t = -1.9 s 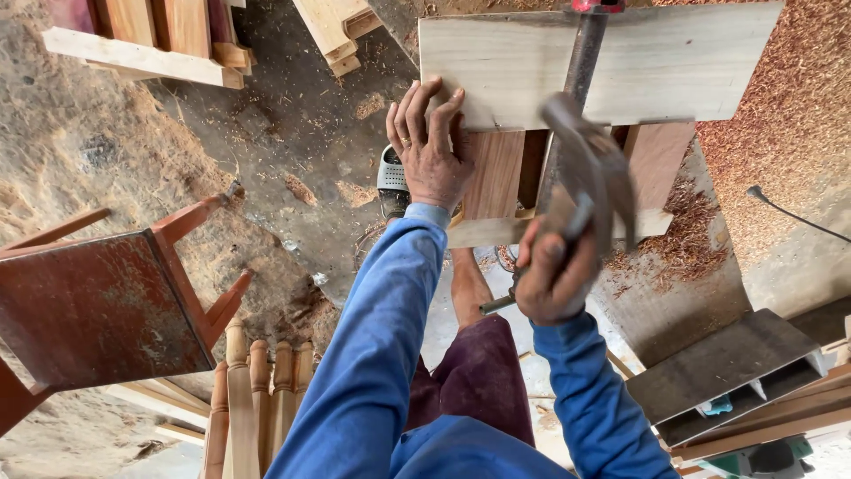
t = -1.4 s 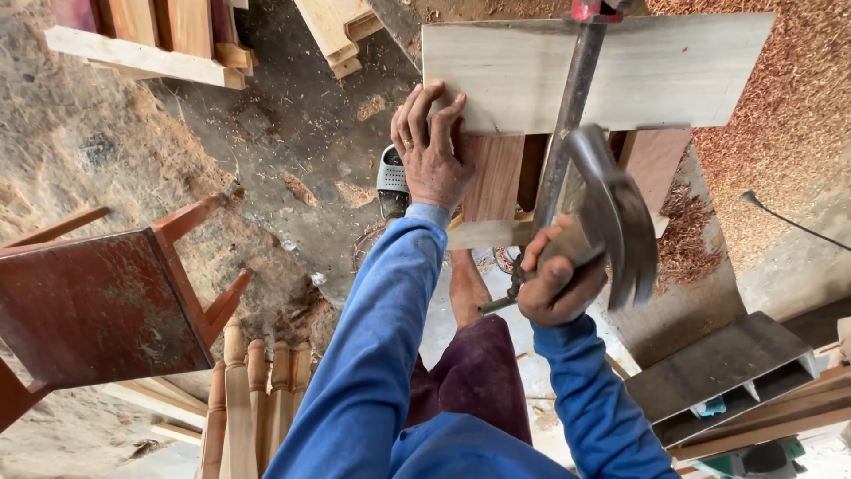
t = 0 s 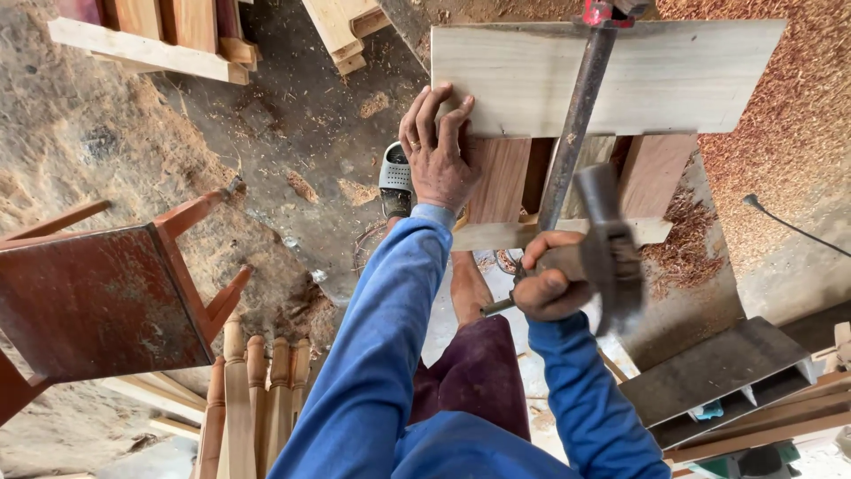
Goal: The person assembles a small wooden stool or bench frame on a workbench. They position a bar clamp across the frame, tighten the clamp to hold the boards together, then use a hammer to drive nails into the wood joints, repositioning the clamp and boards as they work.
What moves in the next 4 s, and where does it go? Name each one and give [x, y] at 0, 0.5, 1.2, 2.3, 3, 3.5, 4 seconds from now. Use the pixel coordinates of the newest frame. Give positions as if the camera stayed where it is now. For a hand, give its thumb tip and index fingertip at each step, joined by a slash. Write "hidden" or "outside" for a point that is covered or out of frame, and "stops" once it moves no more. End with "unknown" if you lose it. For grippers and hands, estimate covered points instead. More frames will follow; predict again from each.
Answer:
claw hammer: [602, 253] [583, 240] [523, 169] [651, 320] stops
left hand: [464, 125]/[469, 104] [465, 125]/[470, 101] [472, 133]/[471, 100] [562, 178]/[544, 130] [583, 196]/[589, 180] [604, 207]/[611, 189] [595, 216]/[600, 206]
right hand: [546, 256]/[540, 246] [540, 250]/[539, 229] [510, 202]/[518, 201] [642, 348]/[665, 352] [666, 412]/[665, 413] [614, 379]/[602, 374] [635, 419]/[630, 409]

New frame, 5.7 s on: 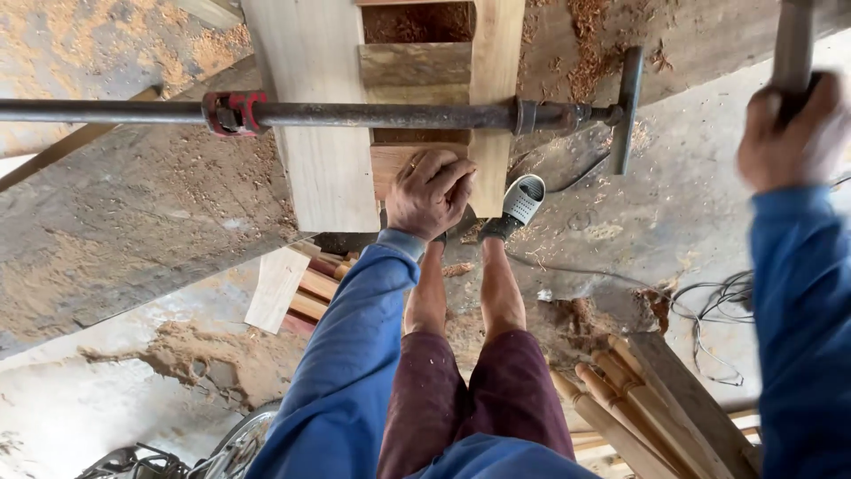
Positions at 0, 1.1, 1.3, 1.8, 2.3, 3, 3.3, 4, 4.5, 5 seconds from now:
claw hammer: [794, 47] [653, 195] [655, 198] [613, 232] [614, 220] [476, 312] [458, 278] [472, 297] [479, 321] [505, 388]
left hand: [469, 173]/[470, 166] [457, 211]/[454, 207] [456, 215]/[453, 210] [443, 220]/[440, 216] [445, 218]/[445, 214] [435, 224]/[434, 218] [434, 228]/[432, 222] [433, 236]/[433, 215] [421, 243]/[438, 182] [420, 249]/[442, 187]
right hand: [768, 107]/[780, 97] [585, 206]/[593, 212] [585, 211]/[592, 215] [554, 235]/[560, 233] [559, 229]/[564, 226] [460, 326]/[468, 312] [441, 298]/[457, 305] [450, 313]/[456, 317] [453, 330]/[458, 319] [465, 349]/[459, 338]

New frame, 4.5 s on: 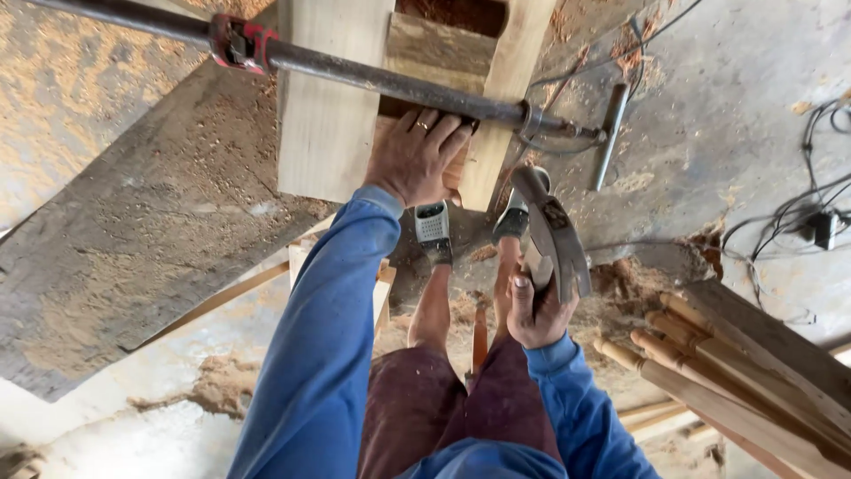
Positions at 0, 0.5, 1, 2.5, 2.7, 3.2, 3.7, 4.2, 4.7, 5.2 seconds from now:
claw hammer: [549, 239] [595, 300] [548, 246] [536, 243] [490, 211] [497, 206] [535, 205] outside outside outside
bar clamp with red jaw: [326, 67] [326, 67] [326, 67] [326, 67] [326, 67] [326, 67] [326, 67] [326, 67] [322, 99] [305, 103]
left hand: [458, 199]/[466, 126] [458, 204]/[472, 129] [460, 204]/[470, 128] [457, 207]/[468, 131] [459, 202]/[468, 132] [459, 205]/[470, 128] [458, 205]/[470, 126] [481, 186]/[459, 106] [479, 169]/[467, 110] [487, 120]/[467, 59]
right hand: [515, 271]/[517, 262] [533, 287]/[522, 280] [524, 284]/[525, 269] [493, 269]/[502, 273] [482, 246]/[493, 248] [486, 245]/[499, 246] [520, 244]/[537, 246] [652, 40]/[687, 43] [614, 108]/[594, 142] [588, 121]/[591, 134]

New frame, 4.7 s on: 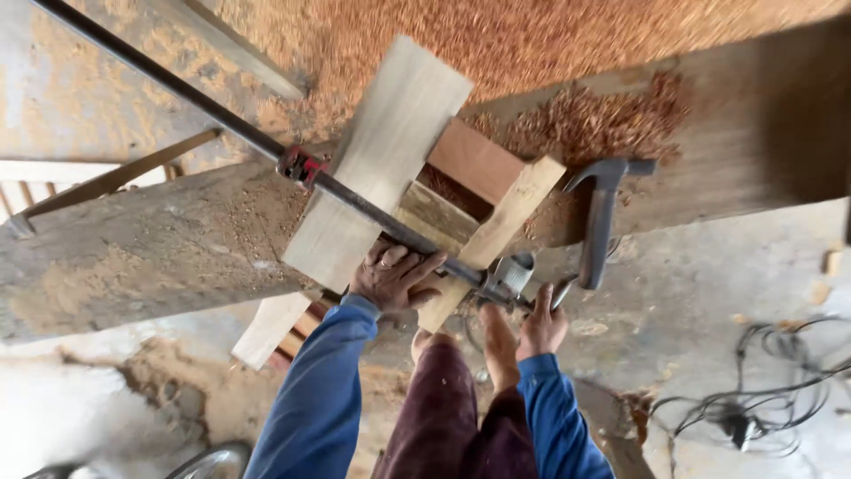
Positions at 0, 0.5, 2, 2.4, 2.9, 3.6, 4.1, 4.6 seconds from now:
bar clamp with red jaw: [343, 194] [343, 190] [338, 178] [331, 173] [317, 176] [143, 260] outside [51, 263]
left hand: [437, 295]/[441, 253] [451, 268]/[451, 223] [442, 270]/[446, 227] [440, 267]/[440, 229] [429, 255]/[430, 235] [333, 296]/[323, 285] [105, 314]/[92, 292] [15, 370]/[8, 338]
right hand: [553, 286]/[533, 303] [533, 286]/[534, 295] [571, 301]/[557, 305] [533, 345]/[545, 334] [560, 314]/[561, 315] [443, 429]/[458, 438] outside [311, 432]/[321, 407]

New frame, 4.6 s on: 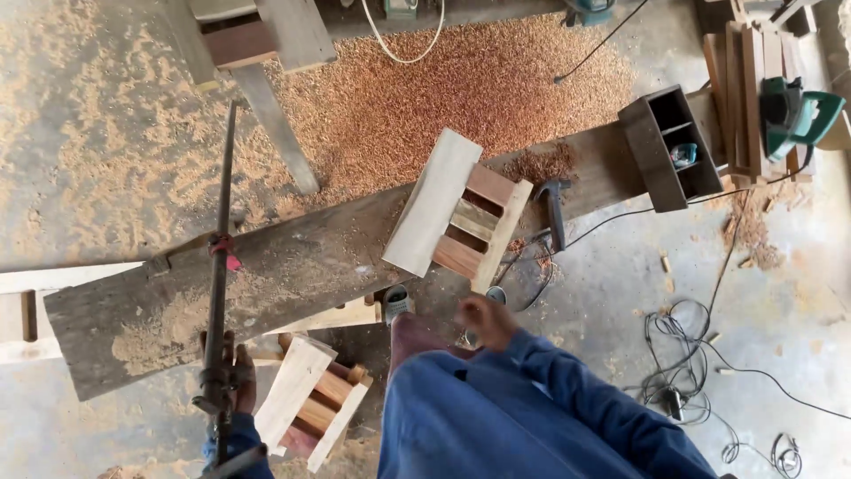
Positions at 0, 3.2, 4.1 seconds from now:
left hand: [213, 354]/[200, 335] [531, 325]/[518, 317] [615, 209]/[611, 203]
right hand: [462, 324]/[462, 312] [694, 178]/[691, 176] [623, 207]/[613, 212]

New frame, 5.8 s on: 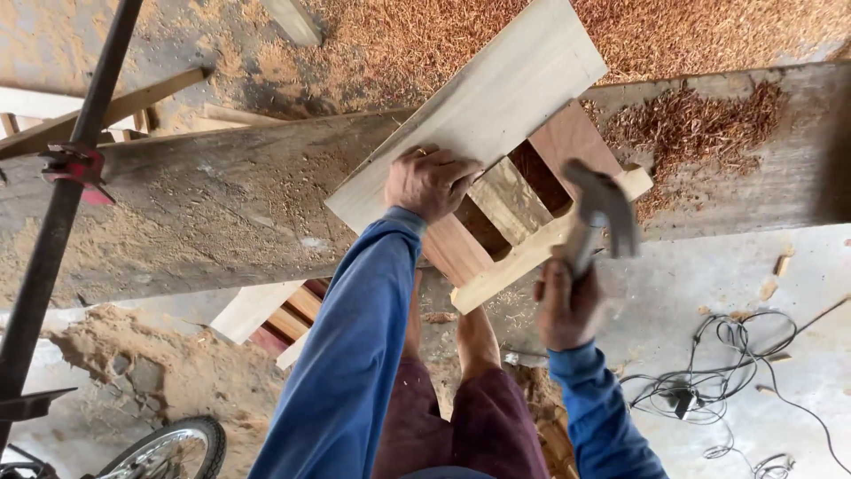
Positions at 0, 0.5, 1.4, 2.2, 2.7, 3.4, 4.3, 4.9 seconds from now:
claw hammer: [594, 217] [524, 209] [549, 222] [677, 300] [378, 253] [652, 208] [464, 245] [464, 218]
slatted wooden frame: [492, 166] [492, 166] [492, 166] [556, 231] [268, 253] [539, 165] [455, 173] [449, 173]
left hand: [475, 170]/[477, 168] [475, 172]/[477, 165] [451, 152]/[423, 122] [441, 284]/[418, 268] [233, 338]/[231, 346] [428, 208]/[416, 222] [369, 155]/[360, 179] [366, 151]/[356, 176]
right hand: [558, 265]/[553, 251] [504, 251]/[522, 237] [520, 259]/[518, 257] [615, 309]/[633, 309] [371, 285]/[392, 267] [591, 234]/[602, 234] [451, 279]/[464, 262] [456, 263]/[467, 268]

